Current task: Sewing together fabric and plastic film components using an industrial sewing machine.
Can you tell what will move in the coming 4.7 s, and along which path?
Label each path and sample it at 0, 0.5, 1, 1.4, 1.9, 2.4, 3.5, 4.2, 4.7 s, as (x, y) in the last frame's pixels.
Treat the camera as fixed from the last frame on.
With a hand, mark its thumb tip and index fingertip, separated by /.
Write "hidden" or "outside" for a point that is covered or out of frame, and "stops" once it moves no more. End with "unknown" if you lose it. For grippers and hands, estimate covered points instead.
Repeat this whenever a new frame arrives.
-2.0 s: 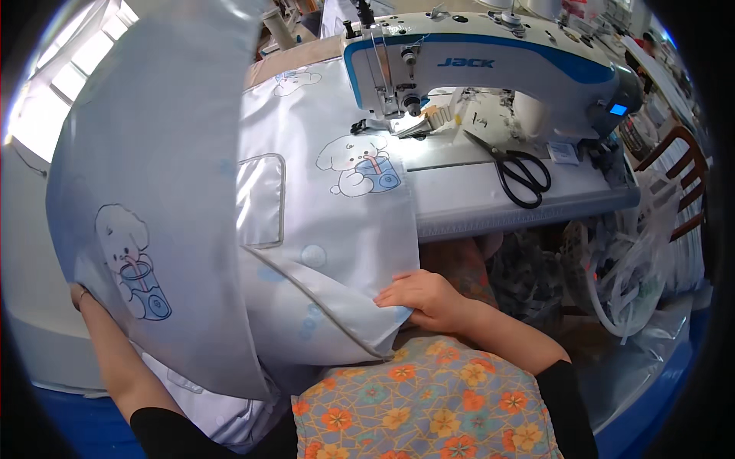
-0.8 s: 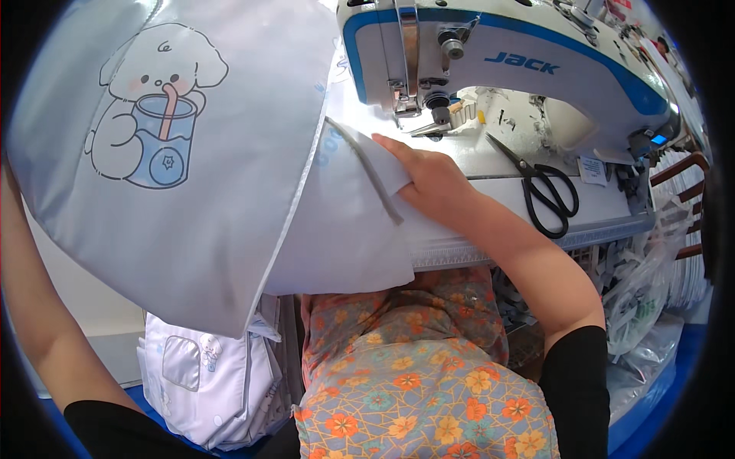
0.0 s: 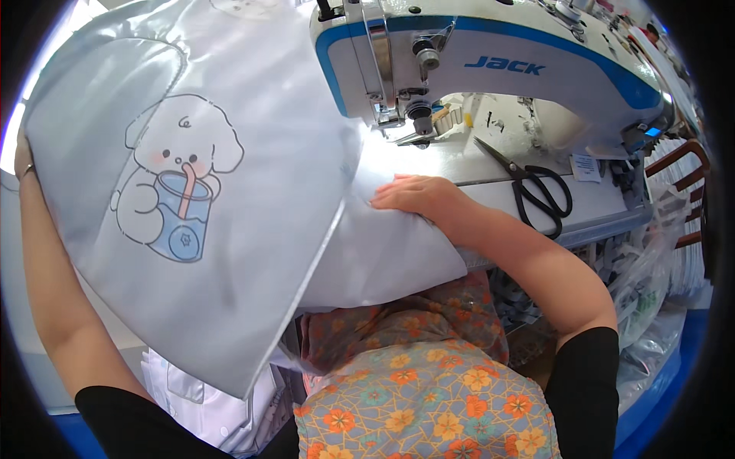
large pale satin cover with puppy print: (241, 184) (239, 168) (246, 200) (252, 193) (258, 182) (265, 168) (250, 171) (241, 156) (246, 178)
left hand: (44, 116)/(41, 116) (344, 167)/(349, 160) (372, 199)/(373, 184) (379, 187)/(384, 171) (379, 176)/(383, 166) (364, 164)/(373, 152) (286, 278)/(306, 251) (274, 206)/(284, 195) (335, 274)/(332, 264)
right hand: (402, 221)/(376, 205) (406, 201)/(386, 184) (416, 196)/(399, 186) (421, 181)/(400, 171) (420, 175)/(398, 163) (420, 184)/(402, 173) (416, 184)/(397, 172) (398, 189)/(380, 172) (399, 187)/(384, 163)

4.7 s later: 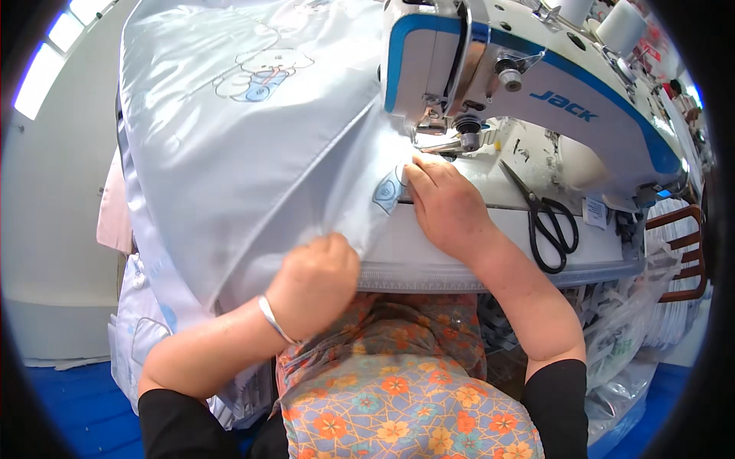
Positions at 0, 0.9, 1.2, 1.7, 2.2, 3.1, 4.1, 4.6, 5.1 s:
large pale satin cover with puppy print: (258, 149) (270, 120) (264, 136) (248, 271) (242, 217) (235, 238) (244, 195) (256, 172) (232, 199)
left hand: (335, 271)/(334, 260) (325, 134)/(328, 132) (223, 143)/(212, 139) (273, 181)/(267, 162) (406, 189)/(409, 169) (150, 308)/(161, 301) (96, 240)/(104, 226) (93, 174)/(103, 165) (101, 181)/(83, 156)
right hand: (417, 193)/(408, 165) (298, 327)/(285, 314) (315, 331)/(304, 314) (382, 367)/(363, 359) (396, 348)/(380, 343) (420, 329)/(410, 318) (388, 334)/(381, 317) (377, 334)/(365, 320) (393, 348)/(376, 335)

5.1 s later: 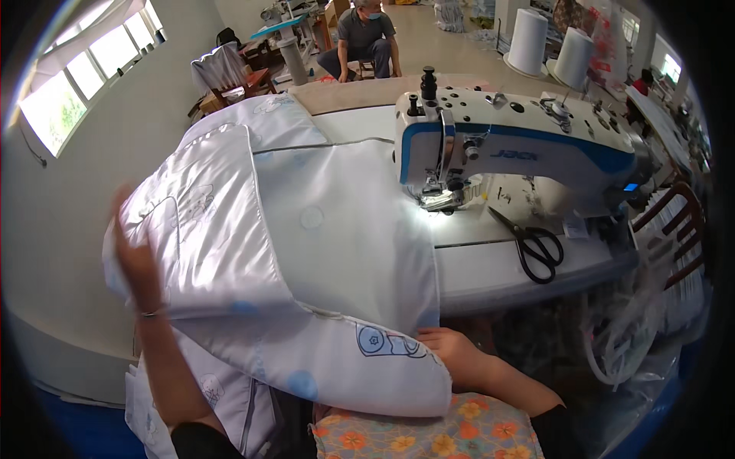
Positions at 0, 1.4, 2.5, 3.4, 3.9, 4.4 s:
large pale satin cover with puppy print: (281, 252) (339, 267) (251, 185) stops
glossy puppy-print panel with gray trim: hidden (570, 334) (316, 305) (316, 306) (321, 303) (319, 297)
left hand: (153, 232)/(136, 207) (475, 333)/(474, 307) (404, 258)/(407, 227) (420, 247)/(416, 218) (421, 249)/(417, 216) (417, 246)/(411, 215)
right hand: (420, 366)/(404, 357) (520, 377)/(529, 390) (421, 326)/(411, 306) (442, 239)/(434, 227) (433, 222)/(420, 212) (432, 222)/(418, 213)

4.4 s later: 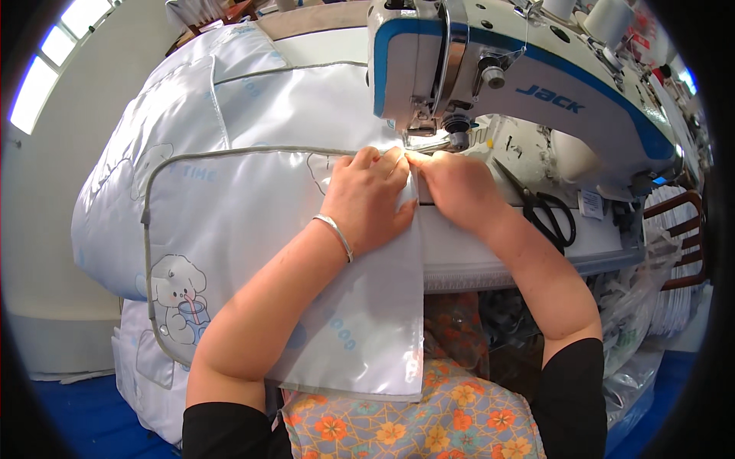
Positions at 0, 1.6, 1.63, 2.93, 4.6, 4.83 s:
large pale satin cover with puppy print: (230, 124) (230, 124) (230, 124) (230, 124) (213, 93) (202, 92)
glossy puppy-print panel with gray trim: (281, 258) (327, 265) (327, 265) (284, 236) (284, 193) (286, 199)
gray webbing strap: hidden (547, 309) (522, 287) (243, 167) (297, 145) (297, 145)
left hand: (406, 203)/(401, 162) (433, 295)/(441, 269) (408, 267)/(415, 248) (405, 180)/(405, 163) (382, 197)/(396, 174) (387, 209)/(396, 179)
right hand: (428, 174)/(411, 161) (511, 288)/(515, 282) (499, 272)/(502, 267) (436, 191)/(428, 177) (419, 302)/(398, 290) (406, 381)/(379, 380)

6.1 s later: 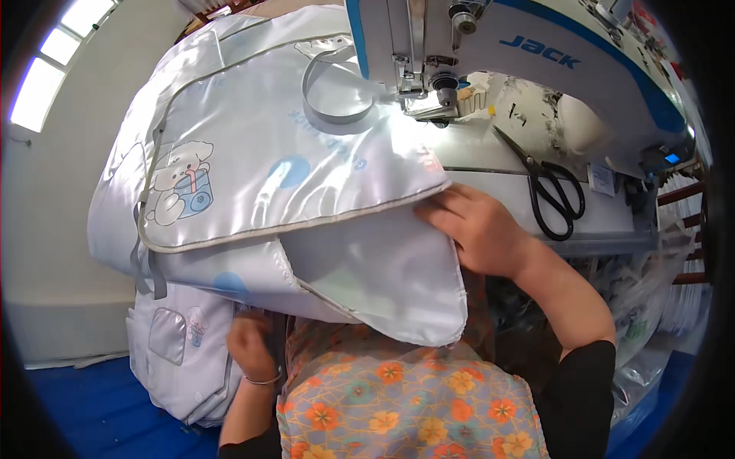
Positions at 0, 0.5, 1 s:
large pale satin cover with puppy print: (258, 266) (269, 236) (268, 221)
glossy puppy-print panel with gray trim: (287, 149) (283, 137) (290, 116)
left hand: (245, 325)/(256, 312) (170, 230)/(159, 215) (133, 178)/(104, 135)
right hand: (442, 234)/(422, 219) (452, 191)/(439, 167) (412, 201)/(398, 182)

